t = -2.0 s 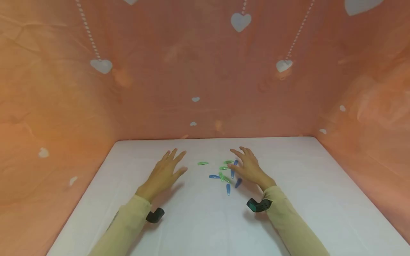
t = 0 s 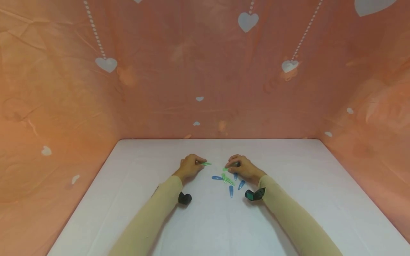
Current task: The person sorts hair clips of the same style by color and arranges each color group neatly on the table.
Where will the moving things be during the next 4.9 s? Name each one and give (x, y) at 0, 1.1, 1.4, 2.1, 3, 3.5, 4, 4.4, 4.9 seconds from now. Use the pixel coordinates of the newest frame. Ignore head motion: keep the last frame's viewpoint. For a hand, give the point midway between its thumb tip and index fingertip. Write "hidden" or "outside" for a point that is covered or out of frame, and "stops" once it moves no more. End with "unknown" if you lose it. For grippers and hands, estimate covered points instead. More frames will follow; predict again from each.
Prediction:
green snap hair clip: (206, 164) (205, 165) (203, 164) (197, 160) (186, 157) (181, 161) stops
left hand: (203, 164) (202, 164) (201, 163) (196, 159) (187, 158) (181, 162) (178, 161) stops

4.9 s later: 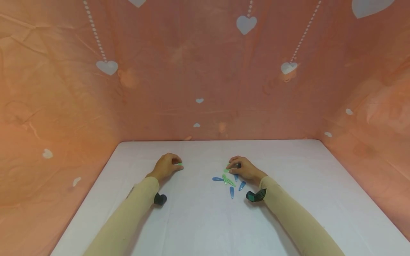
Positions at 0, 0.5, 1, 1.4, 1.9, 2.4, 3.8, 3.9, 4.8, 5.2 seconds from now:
green snap hair clip: (227, 171) (227, 171) (227, 170) (227, 172) (225, 166) (221, 160) (184, 164) stops
right hand: (226, 171) (226, 171) (227, 171) (227, 172) (224, 166) (218, 160) (183, 163) stops

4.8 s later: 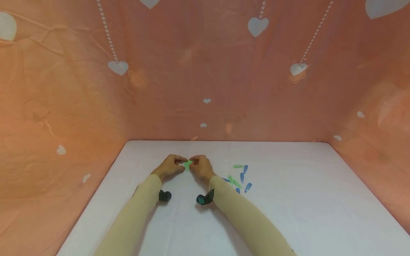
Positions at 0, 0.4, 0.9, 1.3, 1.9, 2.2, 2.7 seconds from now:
right hand: (188, 164) (188, 164) (186, 165) (187, 165) (188, 160) (192, 157) (209, 148)

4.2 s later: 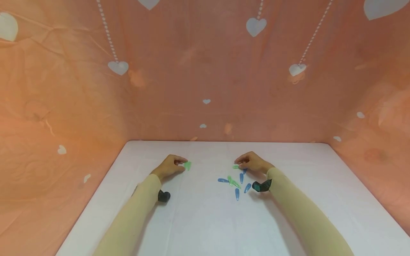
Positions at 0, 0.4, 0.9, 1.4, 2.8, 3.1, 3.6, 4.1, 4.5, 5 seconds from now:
green snap hair clip: (237, 167) (234, 164) (229, 158) (223, 157) (198, 161) (194, 161) (191, 164) stops
right hand: (235, 166) (233, 164) (228, 158) (221, 158) (195, 160) (191, 160) (189, 163) stops

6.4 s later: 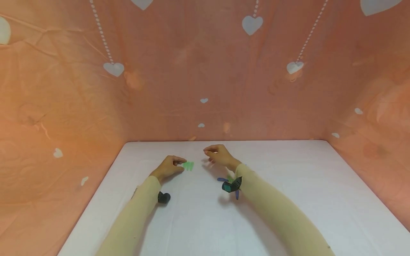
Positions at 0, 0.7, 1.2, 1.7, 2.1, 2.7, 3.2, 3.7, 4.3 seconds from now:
green snap hair clip: (229, 177) (229, 177) (229, 177) (230, 179) (229, 177) (227, 175) (221, 167) (215, 164) (202, 165)
right hand: (202, 152) (216, 154) (221, 166) (226, 176) (225, 178) (223, 174) (217, 166) (210, 164) (199, 164)

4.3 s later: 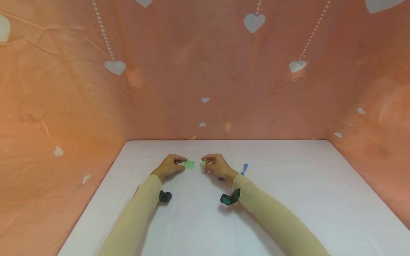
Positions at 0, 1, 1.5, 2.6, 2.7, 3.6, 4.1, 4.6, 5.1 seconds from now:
green snap hair clip: (203, 165) (196, 165) stops
right hand: (200, 164) (193, 165) (193, 166) (193, 166) (193, 166) (199, 162) (208, 164) (218, 167) (225, 171)

